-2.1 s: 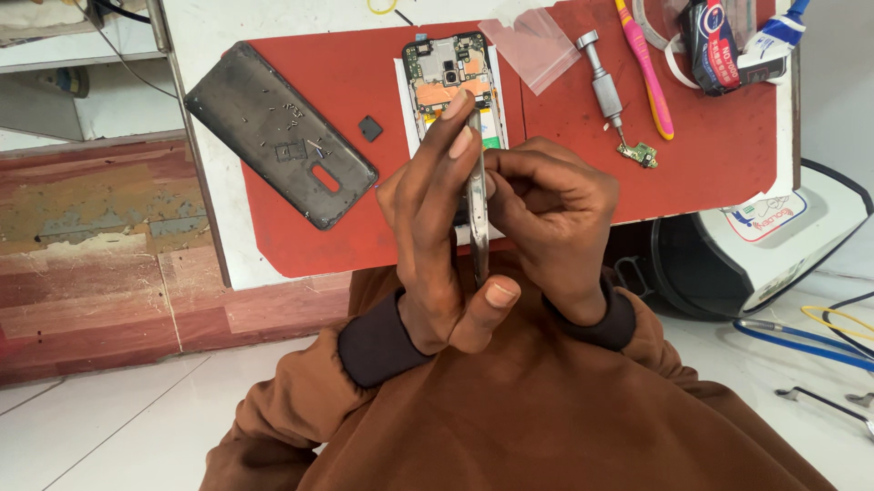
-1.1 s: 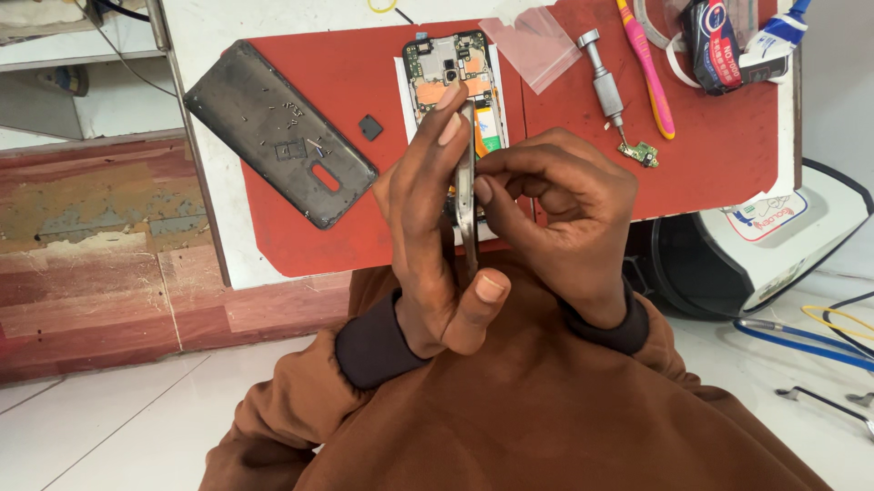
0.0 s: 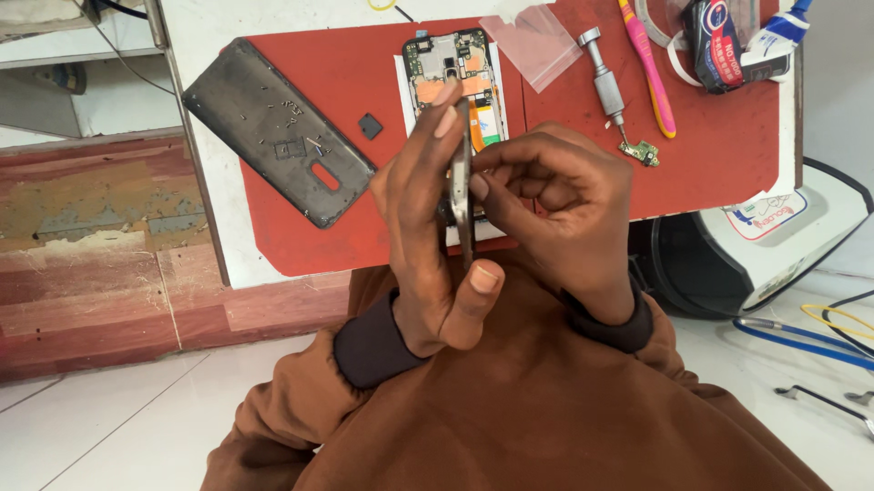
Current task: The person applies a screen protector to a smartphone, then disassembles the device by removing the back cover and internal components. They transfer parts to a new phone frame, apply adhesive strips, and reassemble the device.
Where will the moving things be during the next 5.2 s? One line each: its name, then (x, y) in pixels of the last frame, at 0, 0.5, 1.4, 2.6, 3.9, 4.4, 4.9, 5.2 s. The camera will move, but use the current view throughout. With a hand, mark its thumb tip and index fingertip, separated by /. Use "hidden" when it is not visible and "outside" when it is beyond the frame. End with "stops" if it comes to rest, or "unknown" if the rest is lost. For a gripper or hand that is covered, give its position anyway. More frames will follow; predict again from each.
black phone mid-frame: (462, 184) (448, 191) (484, 200) (453, 197) (609, 214) (587, 221) (583, 229) (585, 230)
left hand: (484, 256)/(438, 122) (456, 248)/(409, 112) (508, 277)/(466, 144) (468, 273)/(419, 129) (496, 195)/(499, 173) (510, 206)/(515, 180) (514, 210)/(506, 197) (511, 207)/(508, 195)
right hand: (476, 178)/(480, 161) (484, 171)/(480, 145) (486, 182)/(496, 155) (489, 179)/(492, 152) (835, 204)/(636, 69) (766, 246)/(637, 71) (734, 280)/(649, 83) (744, 278)/(647, 83)

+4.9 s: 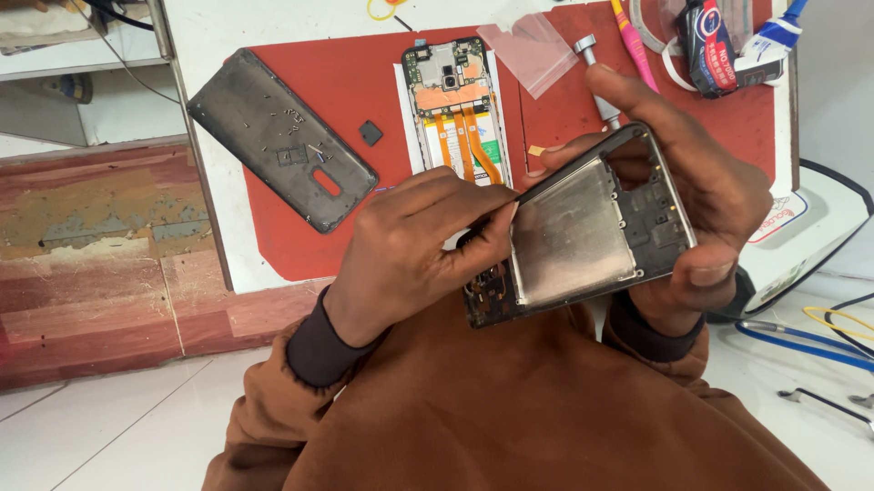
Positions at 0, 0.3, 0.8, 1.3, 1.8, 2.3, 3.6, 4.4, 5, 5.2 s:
black phone mid-frame: (576, 228) (578, 229) (583, 237) (630, 178) (418, 177) (448, 143) (460, 143) (463, 164) (475, 167) (481, 177)
smartphone display and circuit board assembly: (455, 131) (455, 131) (455, 131) (455, 131) (455, 131) (455, 131) (458, 145) (460, 166) (471, 170) (477, 180)
white screen protector sleeve: (451, 151) (451, 151) (451, 151) (451, 151) (451, 151) (451, 151) (452, 161) (453, 166) (465, 161) (472, 166)
left hand: (510, 212)/(503, 198) (508, 209)/(505, 197) (503, 214)/(507, 196) (397, 224)/(449, 136) (403, 213)/(320, 62) (431, 139)/(364, 38) (477, 240)/(452, 125) (477, 269)/(468, 156) (479, 278)/(488, 171) (486, 275)/(479, 159)
right hand: (718, 273)/(637, 88) (727, 270)/(636, 88) (741, 283)/(622, 86) (861, 175)/(692, 82) (527, 301)/(517, 156) (487, 235)/(502, 166) (492, 104)/(498, 49) (487, 85)/(487, 49) (516, 79)/(513, 62) (531, 86)/(511, 80)

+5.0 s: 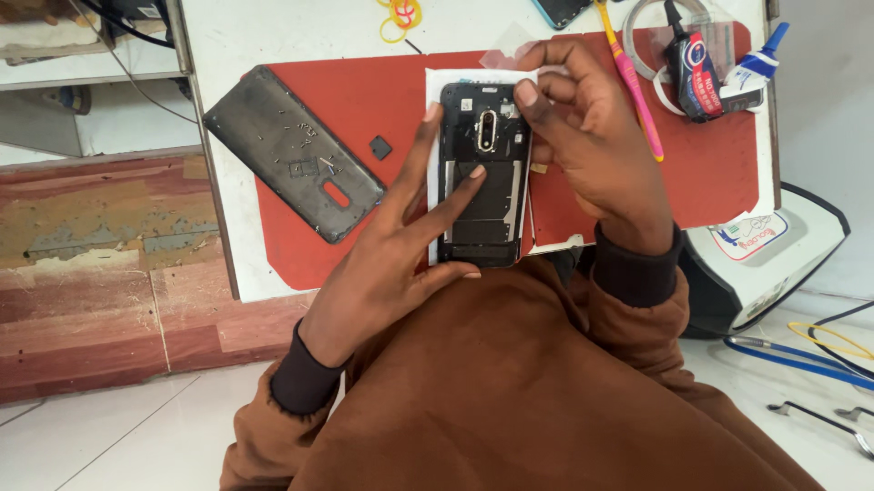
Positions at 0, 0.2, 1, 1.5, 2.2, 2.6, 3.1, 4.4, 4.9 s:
black phone mid-frame: (482, 175) (488, 184) (511, 313) (503, 305) (497, 291) (491, 284) (491, 283) (480, 273) (480, 274)
smartphone display and circuit board assembly: (482, 175) (488, 184) (511, 299) (505, 297) (502, 286) (497, 281) (498, 278) (486, 272) (487, 273)
white screen protector sleeve: (478, 165) (484, 170) (513, 275) (506, 266) (499, 272) (495, 270) (494, 267) (483, 258) (483, 261)
left hand: (484, 280)/(496, 178) (492, 277)/(489, 165) (494, 301)/(485, 288) (498, 268)/(494, 260) (477, 247)/(438, 268) (467, 259)/(478, 215) (465, 267)/(472, 222) (450, 250)/(460, 206) (448, 283)/(443, 197)
right hand: (523, 93)/(519, 78) (536, 100)/(516, 94) (564, 285)/(541, 263) (557, 264)/(542, 245) (542, 249)/(524, 230) (529, 258)/(505, 226) (528, 242)/(509, 215) (523, 246)/(501, 199) (525, 267)/(498, 222)

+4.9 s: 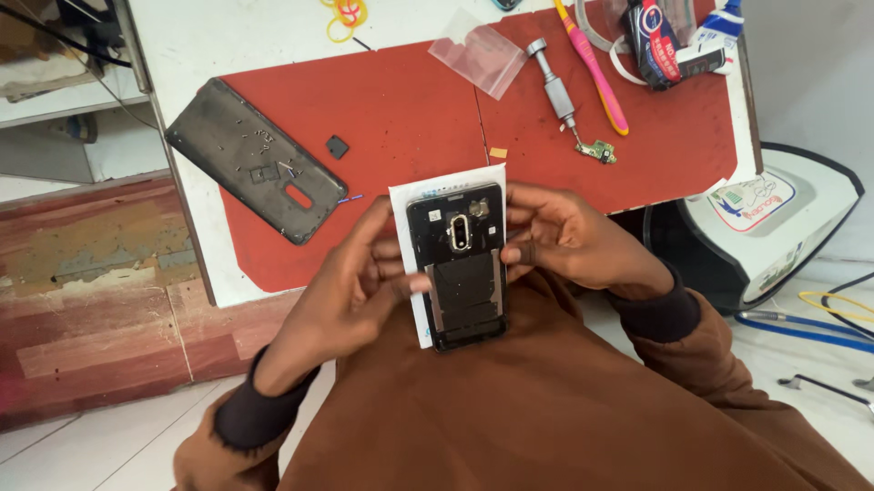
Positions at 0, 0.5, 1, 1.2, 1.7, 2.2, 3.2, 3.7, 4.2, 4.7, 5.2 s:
black phone mid-frame: (459, 267) (463, 247) (472, 220) (460, 217) (436, 185) (434, 191) (322, 195) (375, 189) (409, 190) (410, 196) (399, 197)
smartphone display and circuit board assembly: (459, 267) (463, 247) (472, 220) (460, 217) (447, 185) (439, 191) (327, 194) (384, 188) (414, 190) (414, 195) (403, 197)
white screen protector sleeve: (452, 255) (448, 236) (450, 208) (447, 203) (458, 170) (450, 167) (396, 126) stops
small blue side button: (350, 199) (350, 199) (350, 199) (350, 199) (350, 199) (350, 199) (411, 179) (449, 167) (435, 190) hidden hidden
left hand: (425, 280)/(413, 192) (434, 275)/(401, 168) (443, 255)/(400, 142) (428, 240)/(396, 142) (446, 210)/(381, 98) (443, 209)/(408, 118) (366, 240)/(225, 82) (429, 237)/(291, 78) (466, 238)/(338, 88) (465, 237)/(342, 91) (420, 233)/(337, 86)
right hand: (506, 256)/(476, 212) (508, 247)/(470, 198) (512, 227)/(489, 175) (516, 243)/(499, 171) (481, 233)/(484, 144) (457, 211)/(469, 121) (392, 206)/(380, 182) (472, 169)/(498, 162) (477, 207)/(473, 174) (483, 202)/(481, 160) (461, 161)/(460, 124)

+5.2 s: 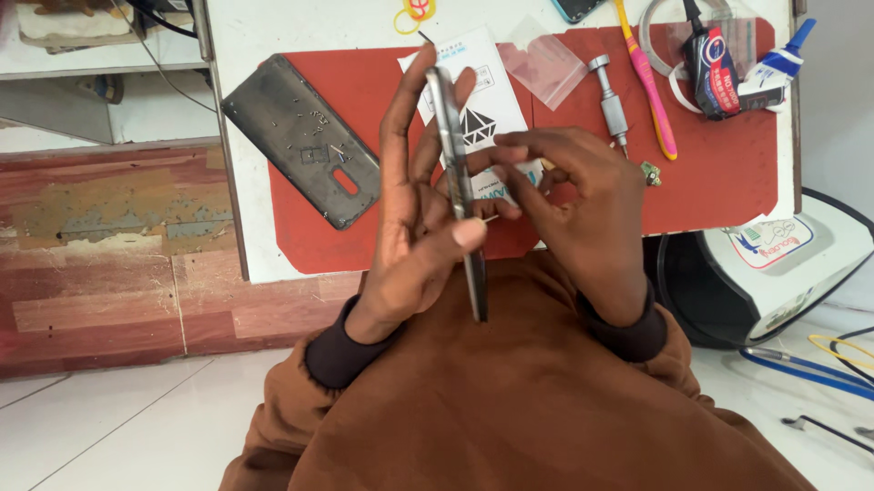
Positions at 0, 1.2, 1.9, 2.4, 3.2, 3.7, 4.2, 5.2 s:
black phone mid-frame: (457, 191) (487, 143) (471, 169) (481, 177) (473, 180) (471, 186) (474, 182) (462, 124)
smartphone display and circuit board assembly: (462, 191) (491, 143) (478, 169) (488, 177) (480, 180) (479, 185) (482, 182) (458, 124)
left hand: (478, 227)/(409, 77) (475, 234)/(450, 79) (456, 185)/(459, 73) (477, 174)/(466, 72) (467, 181)/(456, 70) (465, 178)/(461, 72) (469, 174)/(466, 71) (493, 148)/(409, 56)
right hand: (511, 165)/(514, 129) (480, 266)/(504, 113) (473, 295)/(495, 134) (479, 301)/(500, 139) (474, 303)/(491, 144) (466, 300)/(493, 145) (466, 294)/(502, 141) (534, 239)/(513, 189)

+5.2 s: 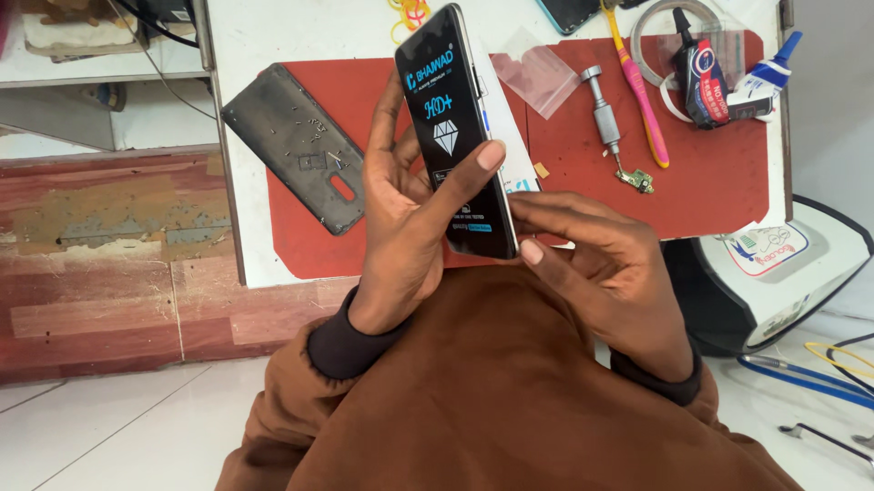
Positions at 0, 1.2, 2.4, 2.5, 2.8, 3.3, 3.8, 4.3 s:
black phone mid-frame: (460, 135) (462, 166) (473, 185) (470, 183) (471, 184) (475, 194) stops
smartphone display and circuit board assembly: (456, 135) (460, 165) (472, 185) (469, 183) (470, 184) (474, 194) stops
left hand: (490, 159)/(408, 68) (492, 172)/(407, 80) (512, 234)/(427, 99) (509, 236)/(429, 99) (510, 235)/(428, 98) (510, 241)/(431, 109) stops
right hand: (530, 248)/(510, 199) (508, 203)/(513, 155) (514, 193)/(515, 139) (518, 189)/(515, 142) (521, 176)/(513, 141) (526, 162)/(523, 132) (524, 168)/(521, 139) (516, 162)/(520, 111)

